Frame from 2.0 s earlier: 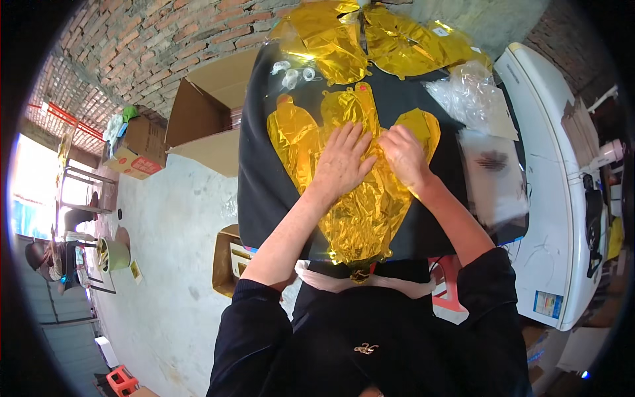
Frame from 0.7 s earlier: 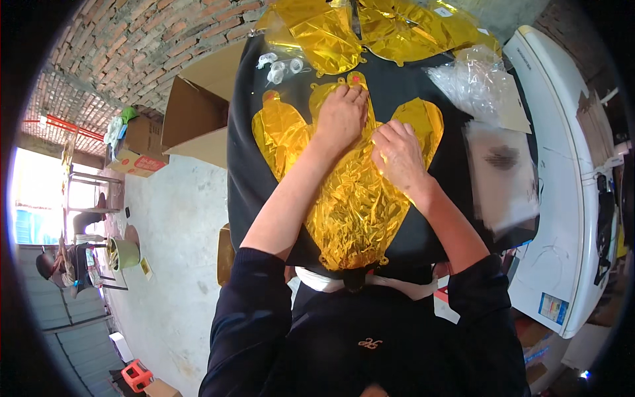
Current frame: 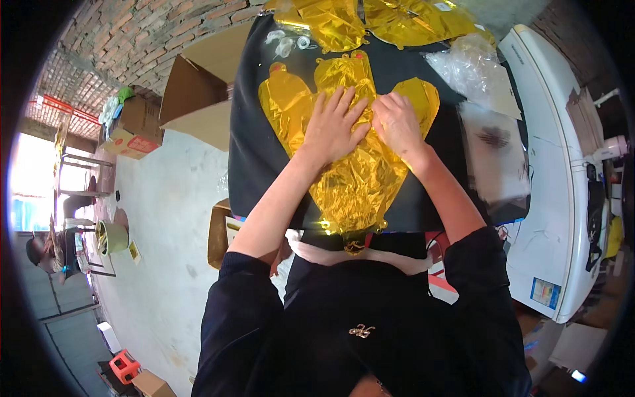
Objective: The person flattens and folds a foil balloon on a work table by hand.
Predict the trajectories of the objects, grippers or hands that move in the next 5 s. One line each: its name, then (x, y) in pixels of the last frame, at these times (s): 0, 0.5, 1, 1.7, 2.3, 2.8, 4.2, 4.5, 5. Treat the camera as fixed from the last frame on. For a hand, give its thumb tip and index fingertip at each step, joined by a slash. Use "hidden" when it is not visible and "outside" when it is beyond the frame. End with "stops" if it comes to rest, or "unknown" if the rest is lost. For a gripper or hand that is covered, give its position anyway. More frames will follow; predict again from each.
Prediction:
left hand: (368, 126)/(364, 97) (369, 124)/(366, 94) (370, 125)/(366, 95) (357, 131)/(361, 103) (368, 130)/(367, 102) (364, 129)/(363, 108) (355, 126)/(354, 108) (322, 110)/(317, 97) (375, 121)/(378, 102)
right hand: (378, 115)/(376, 110) (432, 127)/(442, 114) (419, 116)/(429, 117) (358, 103)/(365, 109) (393, 140)/(390, 117) (377, 151)/(377, 123) (361, 152)/(369, 117) stops

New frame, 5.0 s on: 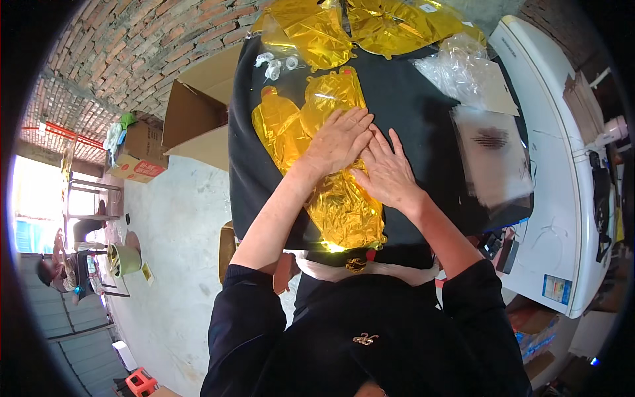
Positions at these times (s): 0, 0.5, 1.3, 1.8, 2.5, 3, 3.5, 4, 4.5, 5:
left hand: (368, 137)/(369, 117) (358, 135)/(368, 112) (361, 132)/(371, 110) (362, 136)/(373, 114) (371, 152)/(376, 126) (369, 150)/(376, 125) (369, 152)/(376, 127) (370, 154)/(376, 128) (370, 155)/(375, 127) (370, 154)/(373, 121)
right hand: (353, 170)/(359, 136) (356, 169)/(360, 135) (379, 177)/(371, 151) (369, 192)/(365, 159) (369, 193)/(367, 159) (373, 235)/(369, 197) (385, 222)/(377, 203) (380, 241)/(378, 238) (384, 129)/(376, 124) (384, 167)/(374, 159)

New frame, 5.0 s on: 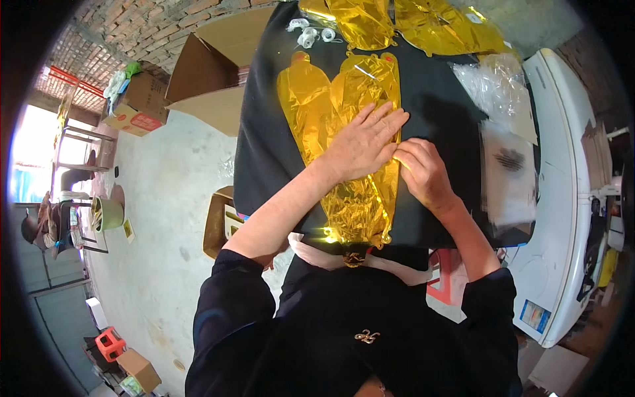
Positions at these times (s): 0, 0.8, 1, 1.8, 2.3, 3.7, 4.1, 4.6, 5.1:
left hand: (394, 146)/(405, 114) (394, 148)/(402, 120) (397, 149)/(403, 121) (398, 151)/(404, 123) (402, 147)/(401, 115) (361, 126)/(349, 96) (360, 127)/(354, 115) (356, 121)/(351, 124) (351, 125)/(347, 126)
right hand: (405, 163)/(398, 154) (354, 78)/(367, 76) (353, 77)/(368, 81) (358, 73)/(361, 77) (360, 74)/(357, 77) (371, 61)/(370, 60) (370, 61)/(365, 61) (370, 65)/(361, 62) (368, 79)/(360, 75)

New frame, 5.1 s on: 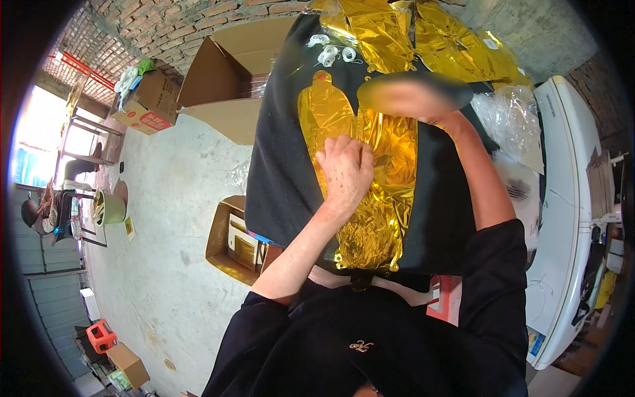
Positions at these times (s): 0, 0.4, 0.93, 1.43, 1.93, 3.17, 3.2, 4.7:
left hand: (366, 150)/(362, 151) (366, 150)/(362, 150) (365, 150)/(361, 149) (364, 153)/(360, 152) (364, 153)/(361, 139) (384, 174)/(385, 140) (385, 174)/(385, 140) (387, 167)/(391, 134)
right hand: (386, 105)/(378, 99) (386, 103)/(378, 95) (378, 124)/(374, 128) (377, 110)/(384, 106) (368, 106)/(374, 101) (387, 110)/(380, 94) (385, 123)/(377, 103) (398, 163)/(398, 130)

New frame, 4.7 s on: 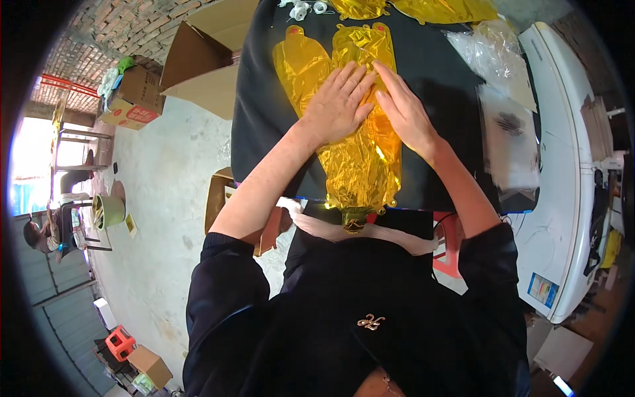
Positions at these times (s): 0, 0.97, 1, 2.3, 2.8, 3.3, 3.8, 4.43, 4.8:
left hand: (371, 105)/(371, 73) (324, 134)/(330, 115) (324, 135)/(330, 115) (339, 135)/(347, 114) (348, 148)/(350, 124) (359, 153)/(363, 128) (380, 173)/(385, 141) (384, 175)/(387, 149) (385, 174)/(389, 149)
right hand: (381, 96)/(376, 65) (372, 84)/(369, 63) (371, 84)/(369, 64) (382, 94)/(384, 78) (380, 96)/(382, 80) (377, 99)/(382, 80) (382, 99)/(383, 82) (386, 98)/(382, 79) (413, 152)/(406, 135)

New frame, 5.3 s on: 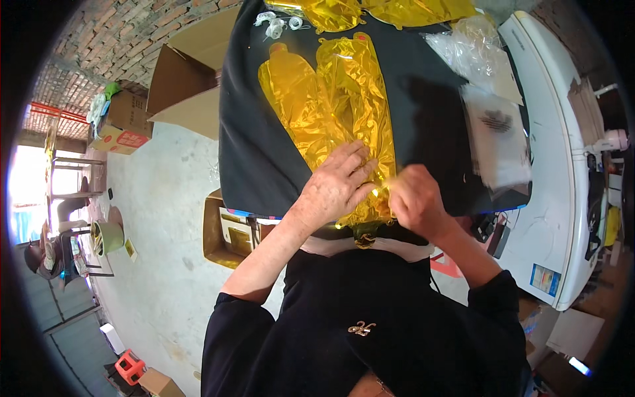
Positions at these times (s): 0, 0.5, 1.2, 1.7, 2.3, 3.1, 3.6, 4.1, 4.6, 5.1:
left hand: (371, 188)/(375, 161) (372, 186)/(376, 161) (308, 144)/(287, 121) (293, 121)/(277, 117) (344, 106)/(333, 107) (313, 109)/(303, 102) (320, 175)/(323, 163) (314, 180)/(324, 164) (307, 186)/(322, 166) (315, 196)/(328, 169)
right hand: (396, 190)/(389, 181) (383, 120)/(371, 103) (372, 130)/(351, 111) (371, 130)/(351, 110) (365, 131)/(351, 115) (368, 129)/(346, 113) (371, 126)/(347, 109) stops

